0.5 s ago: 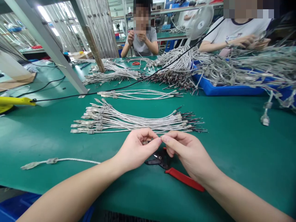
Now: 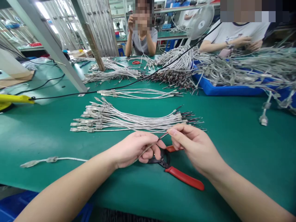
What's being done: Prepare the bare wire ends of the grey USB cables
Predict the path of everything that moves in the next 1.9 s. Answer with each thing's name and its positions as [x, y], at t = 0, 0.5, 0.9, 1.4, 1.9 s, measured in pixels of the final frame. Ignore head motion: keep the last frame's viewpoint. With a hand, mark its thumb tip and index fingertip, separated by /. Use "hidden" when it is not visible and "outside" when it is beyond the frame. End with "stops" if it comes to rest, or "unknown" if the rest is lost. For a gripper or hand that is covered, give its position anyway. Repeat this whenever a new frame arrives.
grey USB cable: [88, 161] [92, 162] [91, 162] [90, 165] [95, 156]
left hand: [160, 137]/[166, 148] [166, 143]/[167, 151] [165, 142]/[164, 148] [164, 142]/[163, 146] [156, 134]/[153, 138]
right hand: [169, 130]/[169, 135] [162, 133]/[162, 140] [168, 128]/[170, 143] [170, 127]/[162, 130] [186, 116]/[177, 118]

